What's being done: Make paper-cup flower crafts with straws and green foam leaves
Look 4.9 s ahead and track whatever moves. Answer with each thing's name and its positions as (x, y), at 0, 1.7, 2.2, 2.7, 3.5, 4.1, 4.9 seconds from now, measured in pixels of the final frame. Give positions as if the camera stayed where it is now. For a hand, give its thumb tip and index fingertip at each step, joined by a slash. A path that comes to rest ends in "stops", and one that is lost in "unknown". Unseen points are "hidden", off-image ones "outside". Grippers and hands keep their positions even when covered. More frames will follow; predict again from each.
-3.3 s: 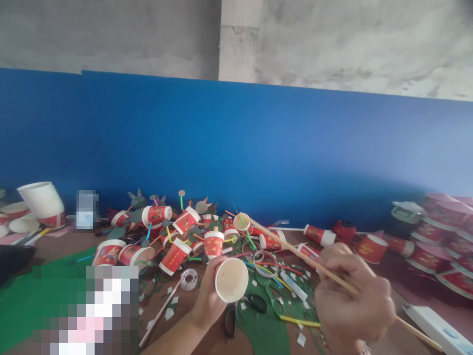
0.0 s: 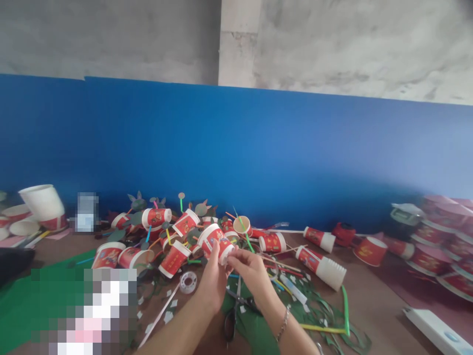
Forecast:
red paper cup: (217, 245) (240, 262) (247, 267) (247, 265) (236, 247) stops
left hand: (217, 240)/(234, 245) (219, 238)/(227, 241) (225, 242)/(234, 250) (231, 246)/(244, 253) (235, 254)/(237, 255) (233, 251)/(235, 245) (235, 257)/(236, 250)
right hand: (228, 259)/(225, 260) (248, 262)/(234, 257) (259, 265)/(240, 266) (257, 260)/(241, 266) (242, 242)/(237, 259) (239, 249)/(236, 264) (242, 261)/(247, 257)

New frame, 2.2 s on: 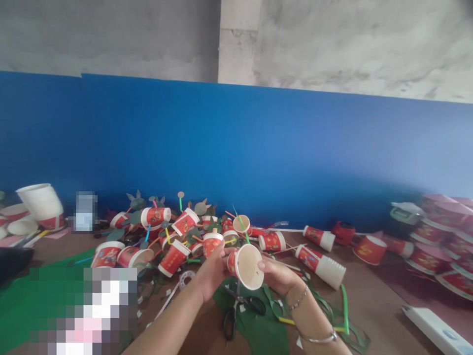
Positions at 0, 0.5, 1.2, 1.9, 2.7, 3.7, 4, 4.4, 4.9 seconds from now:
red paper cup: (246, 266) (246, 264) (235, 246) (234, 248) (237, 246) (241, 250) (242, 250) (235, 244) (225, 261)
left hand: (224, 241)/(234, 249) (231, 245)/(243, 252) (234, 253)/(237, 254) (232, 251)/(235, 244) (234, 256)/(236, 249) (240, 267)/(245, 250) (240, 260)/(245, 251) (228, 248)/(228, 251) (223, 264)/(220, 275)
right hand: (258, 264)/(240, 265) (257, 259)/(241, 265) (242, 241)/(237, 258) (238, 248)/(236, 263) (241, 260)/(247, 256) (249, 265)/(255, 267) (249, 265)/(257, 266) (246, 260)/(249, 266) (244, 279)/(244, 279)

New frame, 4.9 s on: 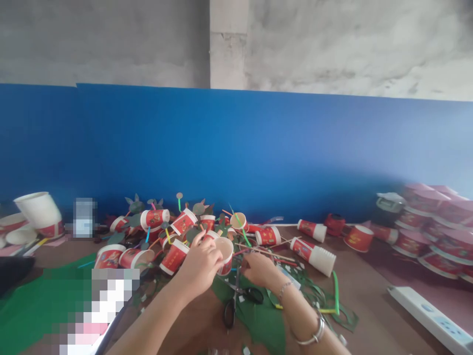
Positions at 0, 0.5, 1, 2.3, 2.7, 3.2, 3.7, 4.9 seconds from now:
red paper cup: (223, 255) (218, 277) (216, 277) (216, 277) (216, 277) (218, 274) (218, 268) (218, 266)
left hand: (221, 257)/(219, 268) (215, 282)/(213, 287) (264, 302)/(278, 286) (271, 326)/(284, 299) (268, 322)/(282, 298) (203, 285)/(220, 274) (220, 273)/(229, 269) (253, 267)/(256, 279)
right hand: (243, 272)/(242, 272) (249, 289)/(240, 274) (248, 249)/(245, 243) (255, 244)/(253, 242) (258, 246)/(254, 243) (263, 269)/(257, 270) (252, 258)/(248, 260) (249, 239)/(247, 252)

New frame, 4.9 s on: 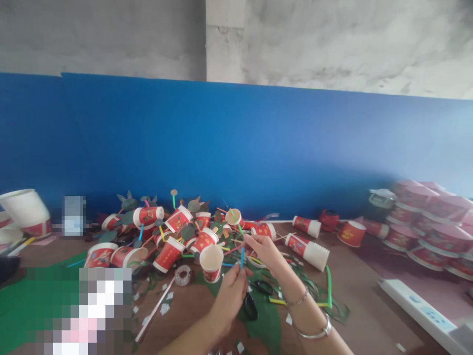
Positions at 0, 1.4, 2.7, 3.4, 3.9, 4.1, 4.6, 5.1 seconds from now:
bunch of blue, red and pale straws: (242, 266) (235, 278) (233, 277) (238, 281) (238, 282) (239, 283) (238, 285) (238, 289)
left hand: (248, 264)/(250, 276) (238, 265)/(245, 269) (237, 265)/(241, 277) (244, 269)/(248, 278) (245, 268)/(248, 280) (245, 270)/(248, 281) (244, 268)/(251, 277) (243, 267)/(246, 276)
right hand: (244, 235)/(242, 248) (257, 291)/(260, 300) (248, 261)/(245, 261) (261, 257)/(256, 258) (240, 257)/(238, 248) (238, 261)/(239, 262) (237, 258)/(237, 261) (236, 259)/(231, 257)

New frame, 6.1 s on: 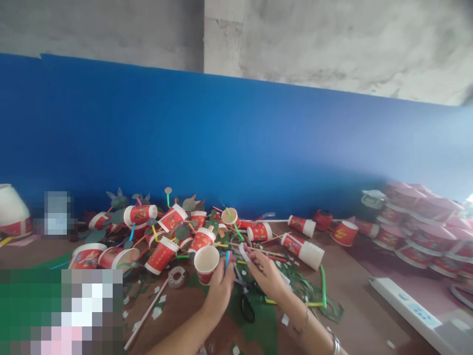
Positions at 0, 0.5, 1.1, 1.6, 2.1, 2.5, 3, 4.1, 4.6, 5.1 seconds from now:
bunch of blue, red and pale straws: hidden (236, 278) (223, 276) (209, 274) (227, 273) (229, 277) (233, 286) (231, 285) stops
clear tape roll: (176, 277) (176, 277) (175, 277) (232, 300) (242, 265) (244, 269) stops
thin, nearly empty tape ring: (246, 253) (253, 255) stops
right hand: (248, 261)/(248, 266) (259, 261)/(252, 258) (224, 279)/(212, 285) (230, 293)/(226, 293) (244, 265)/(243, 275) (247, 271)/(242, 279) (247, 272)/(245, 276) (244, 269)/(244, 278) (244, 270)/(244, 279) (242, 267)/(247, 280)

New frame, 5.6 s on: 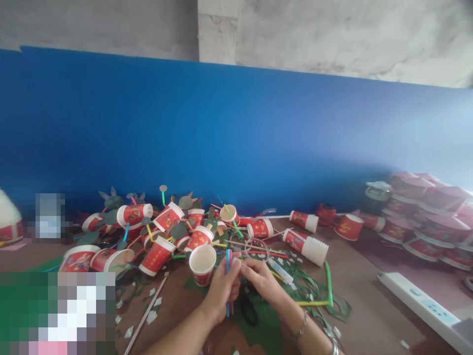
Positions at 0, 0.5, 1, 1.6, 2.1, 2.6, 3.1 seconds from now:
right hand: (239, 264)/(243, 278) (242, 270)/(242, 276) (240, 266)/(244, 276) (240, 265)/(241, 276) (239, 264)/(240, 278) (239, 269)/(233, 274) (240, 265)/(240, 278)

